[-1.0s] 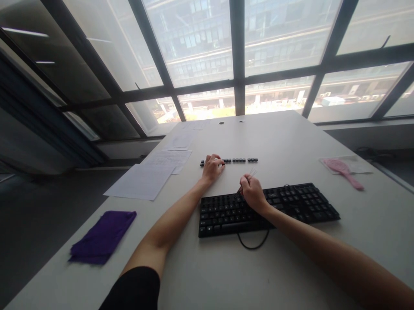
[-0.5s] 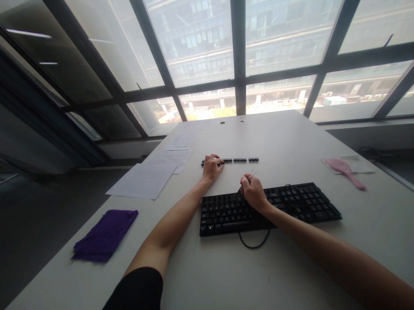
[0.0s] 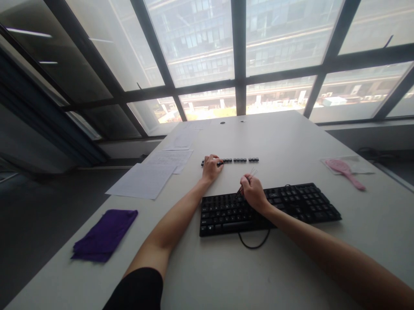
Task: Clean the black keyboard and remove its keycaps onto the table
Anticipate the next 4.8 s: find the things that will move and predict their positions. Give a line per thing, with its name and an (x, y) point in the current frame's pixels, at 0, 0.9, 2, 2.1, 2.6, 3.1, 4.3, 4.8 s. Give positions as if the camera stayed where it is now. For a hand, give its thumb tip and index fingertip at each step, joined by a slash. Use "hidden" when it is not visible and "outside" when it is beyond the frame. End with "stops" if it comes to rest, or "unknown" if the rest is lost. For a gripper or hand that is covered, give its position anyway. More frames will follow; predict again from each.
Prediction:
black keycap: hidden hidden (241, 196) (241, 197) (241, 194) (224, 176) (225, 162) (225, 162)
left hand: (222, 165)/(223, 162) (229, 176)/(236, 175) (239, 199)/(242, 198) (241, 201)/(242, 198) (241, 198)/(244, 198) (225, 178)/(226, 177) (225, 164)/(226, 163) (224, 164)/(226, 162)

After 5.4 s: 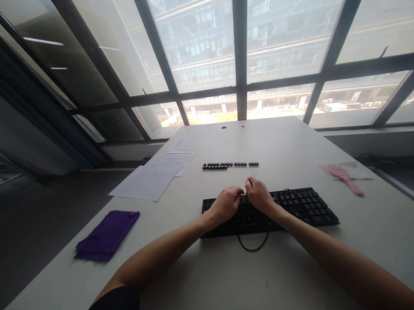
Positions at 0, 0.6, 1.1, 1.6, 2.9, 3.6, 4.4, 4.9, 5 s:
black keycap: hidden hidden (246, 198) (247, 197) (230, 169) stops
left hand: (239, 194)/(245, 194) (238, 195)/(244, 196) (245, 201)/(248, 200) (247, 202)/(250, 197) (230, 171)/(231, 170) (229, 168)/(230, 166) (235, 175)/(239, 173) (239, 200)/(246, 200) (237, 200)/(244, 201)

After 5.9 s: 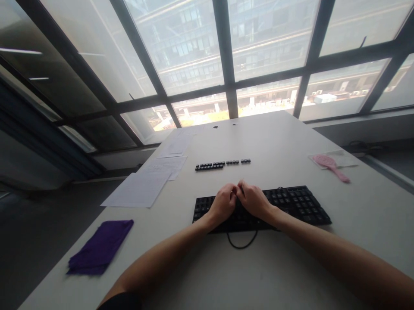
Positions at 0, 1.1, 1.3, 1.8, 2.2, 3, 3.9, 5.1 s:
wire keycap puller: (239, 187) (248, 186) (251, 183) (253, 181) (251, 182) (250, 182) (253, 180) (249, 185)
black keycap: hidden (243, 198) (242, 197) (239, 194) (224, 177) (224, 166) stops
left hand: (234, 193)/(239, 195) (242, 202)/(244, 198) (242, 200)/(244, 196) (239, 197)/(242, 194) (223, 177)/(225, 176) (225, 168)/(226, 166) (233, 180)/(238, 179) (244, 202)/(247, 199)
right hand: (238, 188)/(237, 191) (244, 181)/(244, 189) (247, 178)/(247, 186) (251, 175)/(250, 183) (249, 176)/(248, 183) (247, 176)/(246, 183) (250, 173)/(250, 181) (245, 182)/(244, 189)

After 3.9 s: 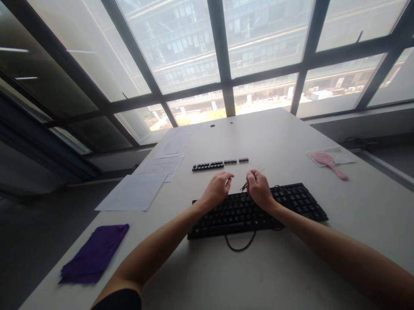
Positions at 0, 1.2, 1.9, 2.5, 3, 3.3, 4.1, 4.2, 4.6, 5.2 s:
black keycap: hidden (243, 197) (243, 196) (219, 182) (223, 178) (227, 168) stops
left hand: (231, 180)/(236, 179) (242, 202)/(245, 199) (242, 200)/(245, 197) (220, 183)/(221, 181) (222, 179)/(224, 179) (227, 170)/(228, 170) (225, 166)/(225, 165) (224, 166)/(225, 165) (225, 167)/(226, 166) (237, 183)/(241, 184)
right hand: (249, 173)/(248, 181) (243, 182)/(242, 189) (247, 177)/(248, 186) (249, 175)/(249, 182) stops

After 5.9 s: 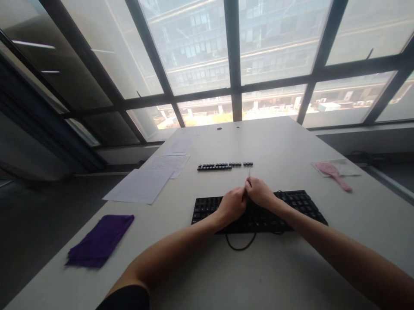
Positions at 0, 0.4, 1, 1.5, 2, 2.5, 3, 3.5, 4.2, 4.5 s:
wire keycap puller: (248, 184) (258, 188) (262, 186) (259, 185) (252, 184) (257, 189) (254, 185) (251, 193) (263, 188) (263, 186)
left hand: (245, 196)/(249, 197) (251, 200)/(253, 200) (254, 202)/(254, 196) (243, 192)/(251, 192) (244, 194)/(251, 195) stops
right hand: (247, 183)/(246, 189) (253, 186)/(252, 192) (259, 180)/(259, 188) (254, 181)/(254, 189) (249, 183)/(249, 189) (253, 188)/(252, 192) (252, 183)/(252, 189) (250, 193)/(250, 196) (257, 186)/(257, 192) (260, 182)/(259, 188)

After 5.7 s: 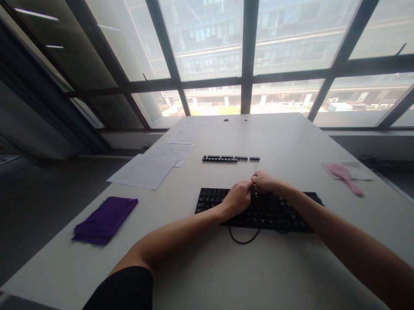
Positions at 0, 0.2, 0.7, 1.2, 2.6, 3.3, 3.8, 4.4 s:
wire keycap puller: (256, 179) (258, 179) (265, 184) (267, 187) (271, 183) (275, 183) (272, 182) (271, 182)
black keycap: hidden hidden hidden (261, 197) (260, 193) (251, 184) (240, 166) (238, 160)
left hand: (250, 190)/(256, 194) (250, 190)/(256, 194) (250, 190)/(256, 194) (260, 201)/(261, 198) (260, 198)/(263, 195) (251, 184)/(253, 181) (240, 167)/(241, 167) (238, 161)/(239, 161)
right hand: (253, 183)/(254, 187) (255, 181)/(255, 186) (260, 181)/(260, 188) (263, 184)/(263, 191) (268, 177)/(267, 186) (273, 175)/(271, 183) (269, 177)/(268, 184) (268, 177)/(266, 184)

